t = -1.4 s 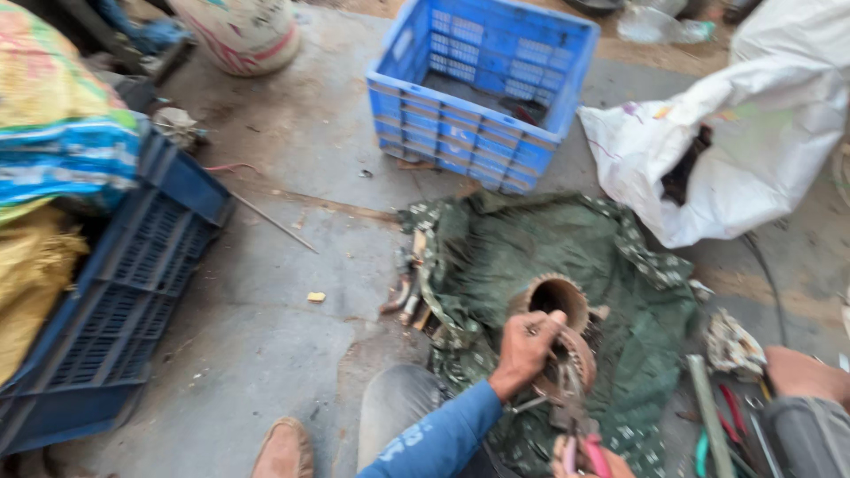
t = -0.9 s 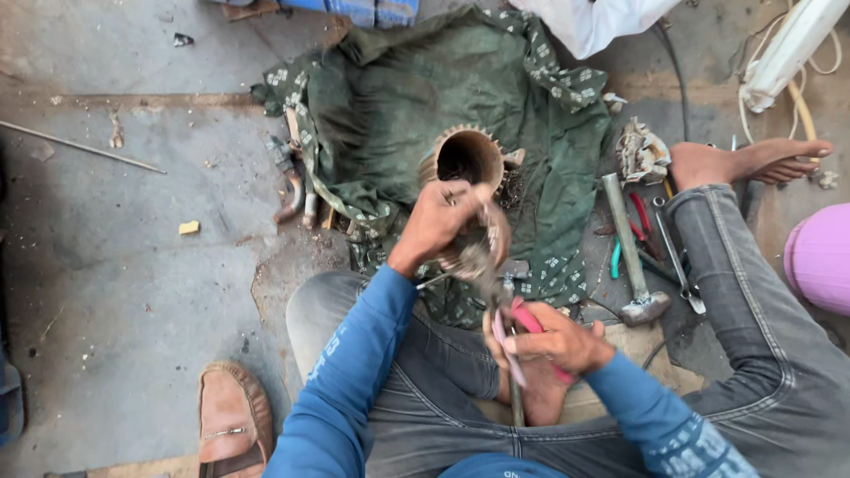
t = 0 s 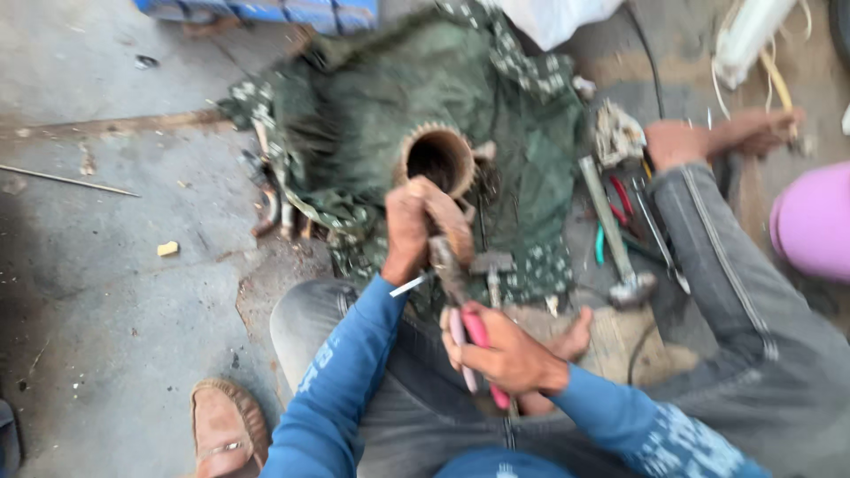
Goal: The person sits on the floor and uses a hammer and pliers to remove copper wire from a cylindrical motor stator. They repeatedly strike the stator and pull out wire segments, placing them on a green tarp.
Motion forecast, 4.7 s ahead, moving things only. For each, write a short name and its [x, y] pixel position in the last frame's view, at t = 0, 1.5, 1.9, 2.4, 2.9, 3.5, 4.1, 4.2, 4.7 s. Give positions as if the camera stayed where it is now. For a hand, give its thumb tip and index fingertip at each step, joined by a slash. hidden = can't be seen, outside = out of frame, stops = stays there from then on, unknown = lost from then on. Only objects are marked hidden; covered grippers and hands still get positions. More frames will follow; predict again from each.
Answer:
slotted motor stator ring: [446, 223] [448, 211] [442, 213] [447, 207] [447, 216] [468, 253] [543, 369] [534, 364] [569, 206]
pink-handled pliers: [464, 316] [474, 297] [467, 297] [475, 284] [473, 298] [499, 341] [613, 458] [595, 457] [600, 295]
thin steel pin: [409, 285] [434, 273] [426, 275] [410, 268] [384, 268] [404, 296] [483, 406] [476, 405] [425, 262]
left hand: [426, 170]/[440, 194] [412, 170]/[430, 185] [402, 167]/[431, 185] [414, 148]/[446, 179] [431, 158]/[455, 194] [466, 192]/[464, 228] [544, 474]/[507, 314] [560, 457]/[497, 305] [565, 254]/[551, 151]
right hand: [452, 351]/[449, 344] [474, 344]/[462, 309] [458, 345]/[451, 307] [482, 340]/[461, 311] [494, 347]/[461, 325] [530, 392]/[489, 370] outside outside [609, 334]/[565, 299]

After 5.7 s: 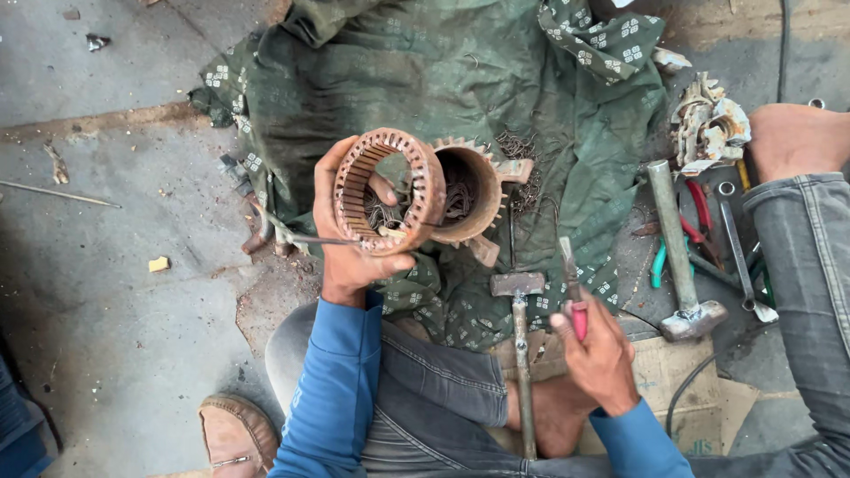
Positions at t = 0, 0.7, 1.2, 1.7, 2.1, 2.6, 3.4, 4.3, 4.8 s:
slotted motor stator ring: [388, 191] [428, 219] [421, 227] [433, 238] [420, 216] [438, 225] [469, 231] [443, 223] [455, 233]
pink-handled pliers: [574, 295] [567, 319] [450, 393] [435, 371] outside [551, 361] [576, 393] [551, 445] [551, 445]
thin steel pin: [323, 240] [429, 295] [420, 302] [421, 316] [445, 283] hidden hidden hidden hidden
left hand: [412, 262]/[353, 136] [452, 279]/[357, 189] [433, 297]/[346, 200] [439, 312]/[366, 206] [450, 275]/[344, 196] [459, 304]/[388, 208] [489, 321]/[442, 220] [470, 331]/[396, 199] [469, 332]/[409, 216]
right hand: [553, 315]/[564, 290] [551, 332]/[558, 305] [480, 407]/[440, 357] [477, 390]/[427, 353] outside [532, 349]/[525, 335] [577, 337]/[591, 317] [545, 312]/[554, 297] [548, 273]/[553, 267]

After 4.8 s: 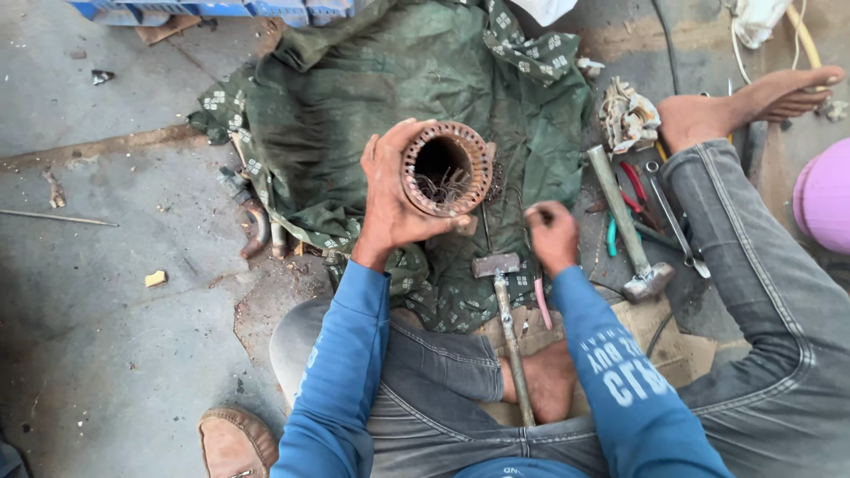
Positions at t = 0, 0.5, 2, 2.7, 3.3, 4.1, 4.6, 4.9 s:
small metal-handled hammer: [507, 319] [507, 319] [507, 319] [507, 319] [507, 319] [525, 317] [540, 287] [539, 275]
brass-tipped nail punch: hidden [510, 178] [478, 185] [459, 194] [465, 195] [473, 205] stops
left hand: [469, 222]/[420, 125] [465, 220]/[421, 123] [461, 215]/[417, 109] [453, 208]/[456, 177] [468, 204]/[465, 195] [469, 215]/[474, 203] stops
right hand: [521, 193]/[524, 190] [513, 168]/[501, 168] [482, 185]/[481, 175] [470, 190]/[472, 184] [521, 253]/[527, 232] [510, 313]/[508, 319] [535, 315]/[532, 294] [530, 307]/[550, 260]

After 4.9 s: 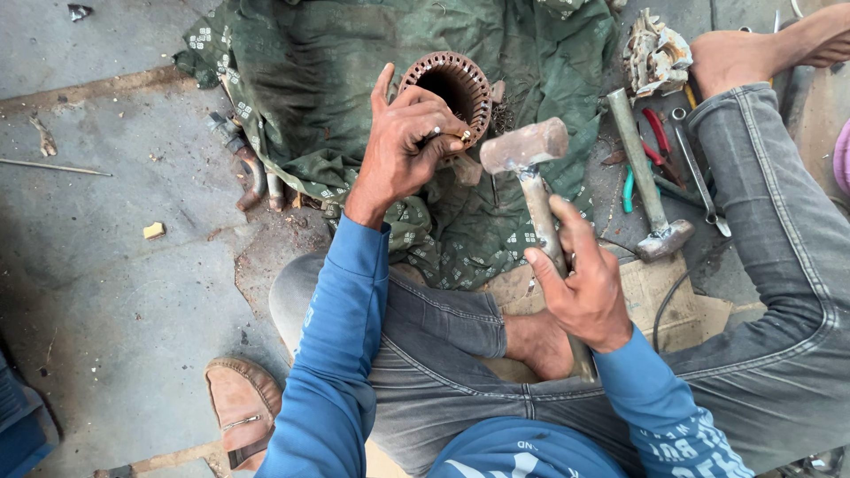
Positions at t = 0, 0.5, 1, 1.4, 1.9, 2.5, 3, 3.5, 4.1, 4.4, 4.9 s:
small metal-handled hammer: [542, 216] [511, 198] [530, 187] [524, 170] [541, 149] [542, 166] [538, 165] [533, 149] [532, 156] [528, 153] [528, 191]
thin steel pin: [436, 131] [436, 131] [414, 157] [421, 145] [443, 129] [441, 131] [433, 139] [431, 136] [434, 134] [433, 133] [429, 143]
brass-tipped nail punch: [465, 135] [455, 148] [455, 136] [456, 119] [472, 100] [467, 118] [461, 128] [463, 116] [458, 131] [456, 129] [455, 144]
left hand: [462, 145]/[464, 134] [446, 150]/[453, 145] [442, 142]/[452, 133] [443, 124]/[452, 114] [463, 111]/[471, 94] [461, 134]/[467, 119] [455, 140]/[460, 125] [460, 131]/[462, 110] [452, 153]/[454, 142] [452, 148]/[451, 137] [441, 153]/[453, 145]
right hand: [529, 249]/[555, 196] [513, 237]/[513, 186] [517, 221]/[545, 168] [514, 202]/[534, 152] [530, 184]/[544, 130] [533, 200]/[547, 151] [530, 202]/[547, 151] [526, 183]/[535, 127] [525, 190]/[532, 131] [524, 187]/[533, 130] [526, 235]/[544, 188]

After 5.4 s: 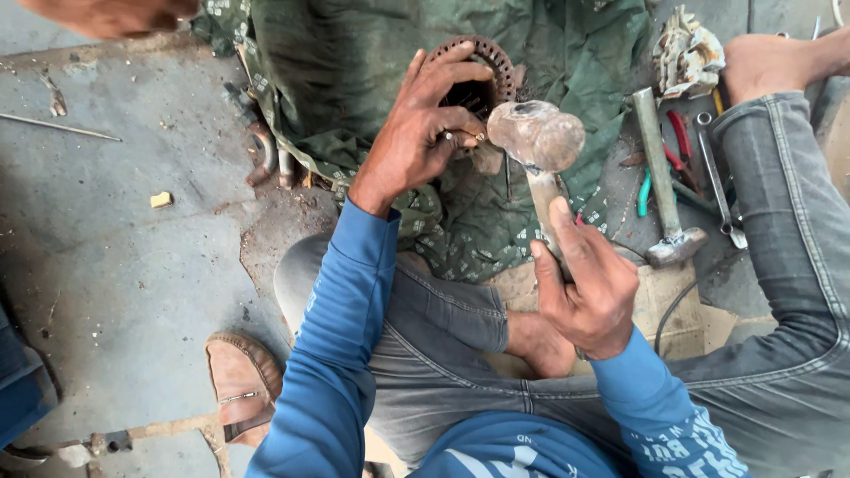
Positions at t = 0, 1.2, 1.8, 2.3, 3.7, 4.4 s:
small metal-handled hammer: [549, 199] [528, 190] [520, 195] [509, 198] [577, 350] [612, 344]
thin steel pin: [449, 135] [450, 119] [454, 114] hidden hidden hidden
brass-tipped nail punch: [479, 137] [466, 134] [463, 134] [451, 139] hidden [640, 202]
left hand: [458, 140]/[478, 138] [446, 141]/[458, 140] [446, 147]/[458, 137] [449, 147]/[467, 75] [543, 236]/[541, 209] [644, 178]/[624, 148]
right hand: [539, 243]/[560, 201] [519, 232]/[535, 188] [514, 242]/[525, 193] [510, 243]/[517, 198] [563, 344]/[576, 302] [603, 344]/[613, 302]

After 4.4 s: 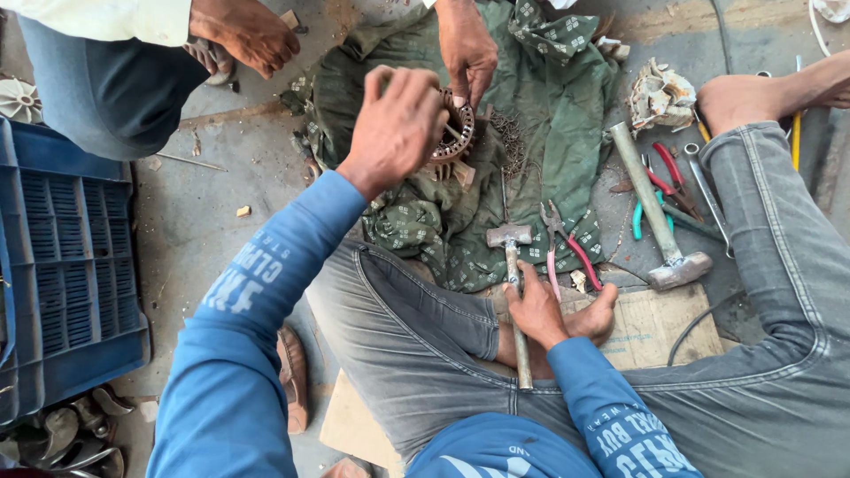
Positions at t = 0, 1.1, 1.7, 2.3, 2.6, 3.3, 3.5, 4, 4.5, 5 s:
small metal-handled hammer: [514, 285] [493, 277] [493, 271] [492, 270] [493, 270] [495, 265] [494, 264] [493, 264] [493, 268] [445, 173]
brass-tipped nail punch: [452, 131] [387, 130] [404, 139] [368, 128] [389, 134] [413, 123] [417, 124] [413, 126] [410, 130] [405, 133]
left hand: [441, 112]/[432, 97] [384, 140]/[381, 132] [394, 140]/[400, 130] [374, 126]/[366, 120] [395, 139]/[383, 127] [421, 137]/[417, 117] [417, 134]/[419, 117] [414, 133]/[417, 120] [409, 137]/[412, 122] [401, 138]/[403, 93]
right hand: [501, 280]/[518, 253] [478, 274]/[495, 246] [478, 269]/[496, 240] [480, 268]/[497, 239] [480, 266]/[497, 240] [483, 263]/[499, 236] [482, 263]/[499, 236] [481, 264]/[498, 236] [478, 265]/[480, 257] [443, 206]/[450, 158]

